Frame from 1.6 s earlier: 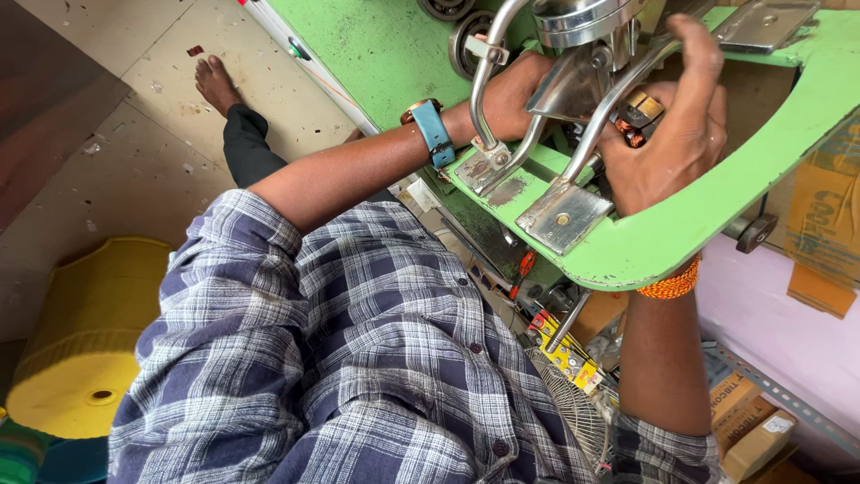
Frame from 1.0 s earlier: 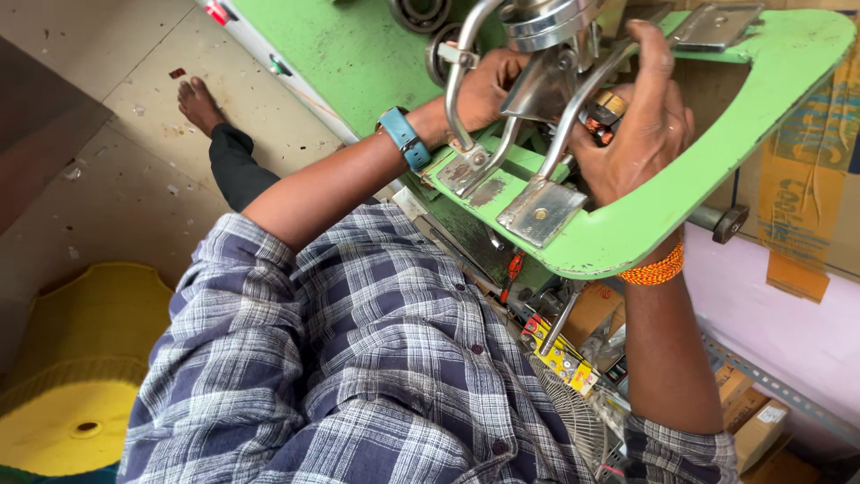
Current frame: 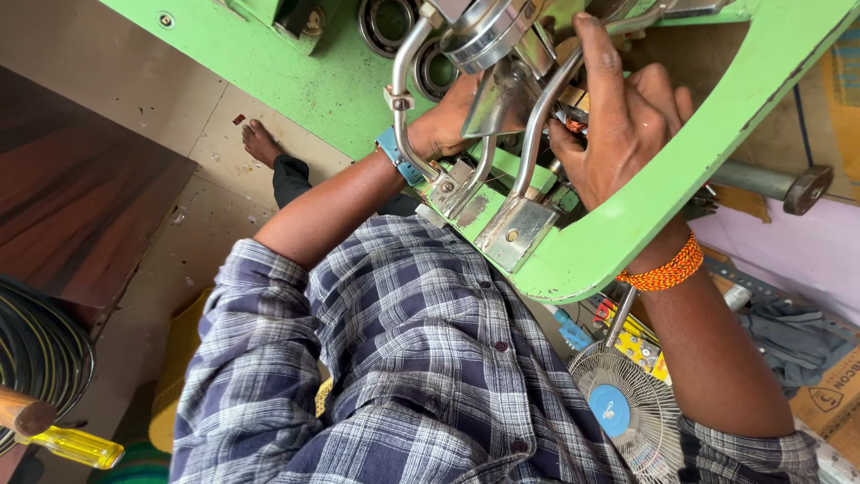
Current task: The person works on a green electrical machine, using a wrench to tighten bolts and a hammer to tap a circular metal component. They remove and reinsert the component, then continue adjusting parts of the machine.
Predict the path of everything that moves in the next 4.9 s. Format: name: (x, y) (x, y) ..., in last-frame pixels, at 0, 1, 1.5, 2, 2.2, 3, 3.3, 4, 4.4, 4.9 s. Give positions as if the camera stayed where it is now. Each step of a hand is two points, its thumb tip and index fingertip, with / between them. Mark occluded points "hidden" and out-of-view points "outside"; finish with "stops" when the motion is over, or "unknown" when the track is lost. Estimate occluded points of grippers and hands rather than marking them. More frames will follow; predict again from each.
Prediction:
round copper-wound motor stator: (575, 110) (606, 132) (598, 128) (596, 145) (602, 166) (579, 138) (578, 127) (571, 130) (573, 135) (583, 138)
left hand: (525, 123)/(537, 65) (547, 134)/(568, 77) (556, 133)/(575, 62) (548, 140)/(568, 69) (549, 132)/(562, 86) (450, 100)/(455, 73) (456, 120)/(456, 72) (453, 120)/(462, 90) (445, 102)/(447, 80) (402, 49)/(455, 70)
right hand: (561, 132)/(594, 20) (573, 148)/(632, 48) (549, 136)/(603, 40) (563, 179)/(573, 133) (612, 250)/(634, 230) (589, 211)/(582, 172) (586, 216)/(578, 166) (576, 225)/(563, 156) stops

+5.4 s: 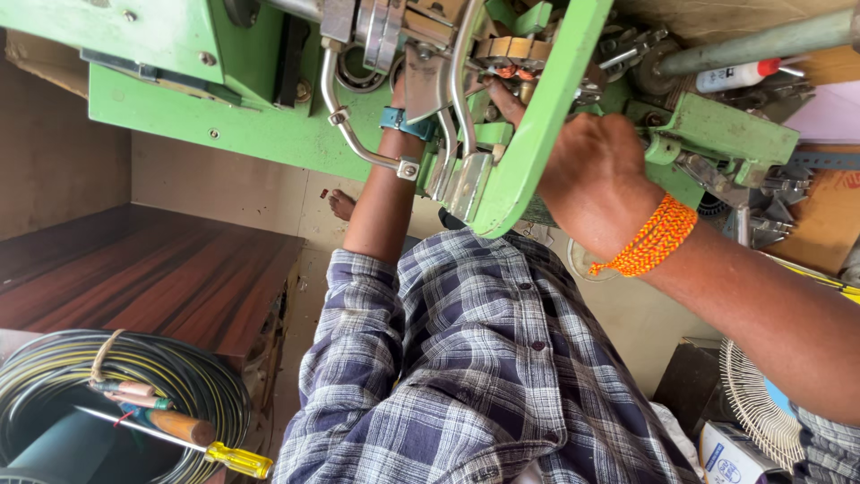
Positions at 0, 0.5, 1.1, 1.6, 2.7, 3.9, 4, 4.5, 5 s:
round copper-wound motor stator: (527, 59) (533, 63) (518, 39) (512, 52) (533, 87) (499, 77) (493, 79) (485, 70) (501, 68)
left hand: (444, 48)/(447, 45) (442, 39)/(461, 36) (397, 45)/(443, 43) (451, 84)/(443, 48) (479, 115)/(467, 65) (445, 152)/(450, 91) (430, 116)/(419, 75) (429, 98)/(424, 70) (451, 92)/(453, 88)
right hand: (541, 148)/(505, 78) (515, 151)/(503, 75) (571, 162)/(505, 65) (579, 112)/(555, 91) (541, 114)/(551, 61) (520, 112)/(543, 86) (524, 108)/(543, 77) (528, 109)/(548, 80) (538, 117)/(537, 56)

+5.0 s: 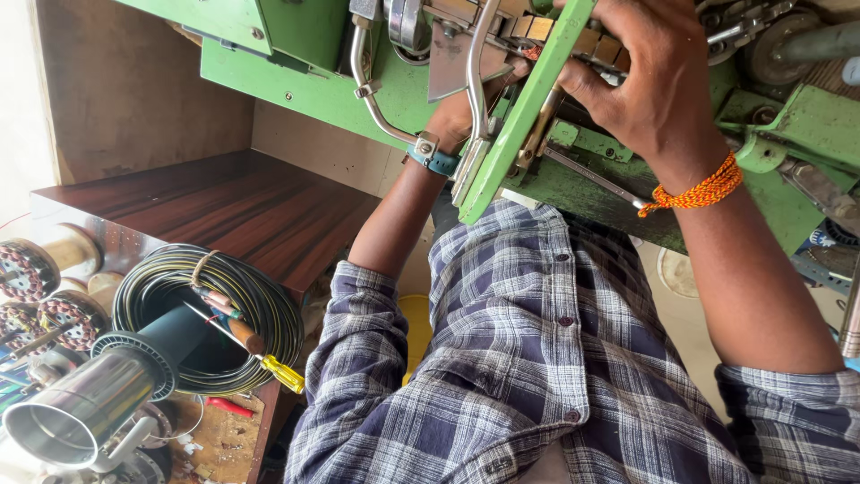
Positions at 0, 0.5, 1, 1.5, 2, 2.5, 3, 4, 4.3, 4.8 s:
round copper-wound motor stator: (554, 40) (563, 46) (569, 57) outside outside outside outside outside outside outside
steel lever handle: (852, 320) (852, 320) (852, 320) (852, 320) (748, 252) (717, 242) (726, 232) hidden hidden (844, 263)
left hand: (521, 74)/(530, 72) (519, 73)/(534, 85) (507, 70)/(516, 64) (538, 57)/(548, 25) (448, 21)/(485, 29) (452, 20)/(495, 30) (524, 27)/(533, 4) (571, 37)/(561, 20) (566, 39)/(559, 23) (541, 28)/(555, 7)
right hand: (563, 81)/(576, 22) (565, 77)/(578, 22) (581, 94)/(594, 11) unknown

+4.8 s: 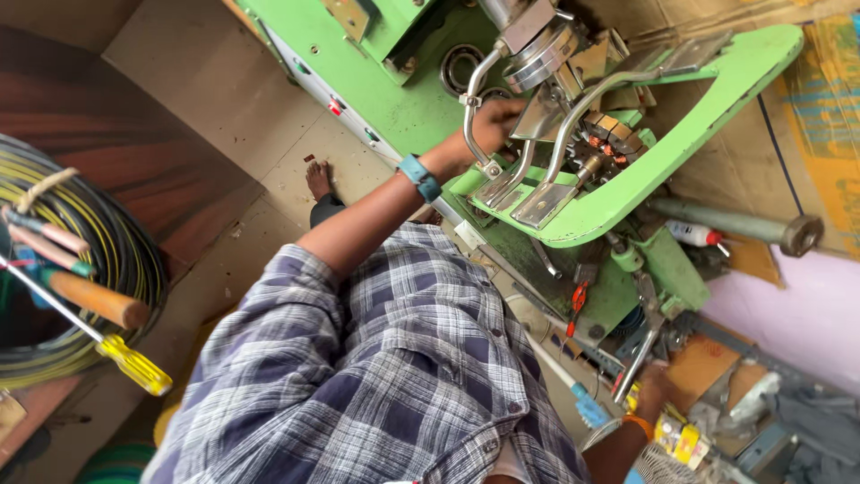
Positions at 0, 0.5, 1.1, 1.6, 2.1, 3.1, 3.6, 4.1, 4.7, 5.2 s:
round copper-wound motor stator: (610, 136) (610, 136) (610, 136) (627, 115) (633, 133) (642, 157) (634, 162) (642, 136) (638, 144) (765, 110)
curved steel winding flyer arm: (470, 101) (503, 113) (483, 104) (485, 70) (491, 75) (504, 131) (613, 111) (459, 103) (517, 105) (517, 116)
steel lever handle: (636, 366) (639, 348) hidden hidden hidden hidden hidden hidden hidden (573, 357)
left hand: (524, 131)/(536, 117) (512, 72)/(526, 98) (493, 67)/(529, 79) (477, 42)/(537, 56) (491, 47)/(547, 50) (520, 45)/(539, 53) (516, 68)/(520, 52) (593, 97)/(593, 91) (521, 214)/(519, 199) (373, 168)/(374, 168)
right hand: (675, 347)/(644, 351) (654, 354)/(619, 358) (698, 233)/(698, 212) (621, 112)/(631, 86) (654, 149)/(665, 113) (701, 287)/(724, 287) (617, 163)/(663, 123) (626, 155)/(659, 116) (609, 142)/(629, 125) (671, 100)/(697, 89)

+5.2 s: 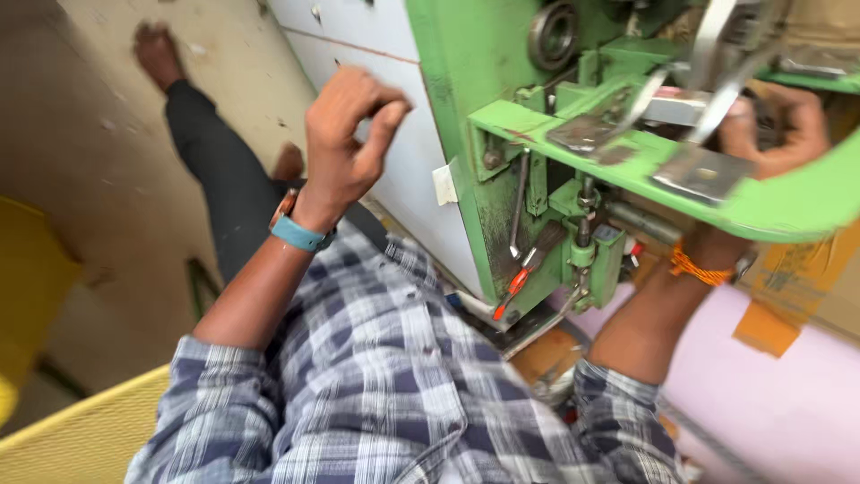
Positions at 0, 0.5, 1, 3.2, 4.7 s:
round copper-wound motor stator: (763, 121) hidden hidden hidden outside
left hand: (407, 107)/(404, 107) (303, 174)/(318, 181) (245, 109)/(279, 115) (346, 236)/(351, 233) (363, 218)/(362, 205)
right hand: (734, 95)/(756, 89) (818, 85)/(837, 68) (799, 98)/(802, 79) unknown

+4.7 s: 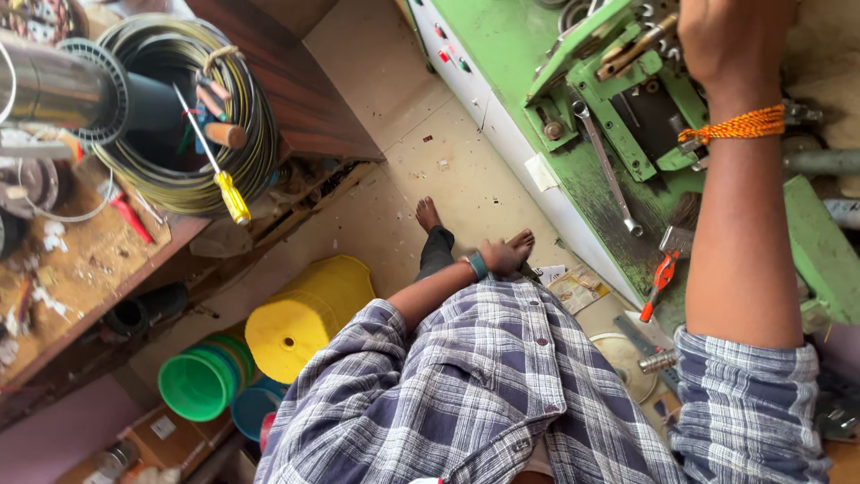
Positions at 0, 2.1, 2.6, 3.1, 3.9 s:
left hand: (520, 265)/(523, 254) (432, 195)/(450, 191) (447, 201)/(460, 201) (452, 188)/(462, 185) (338, 231)/(346, 239)

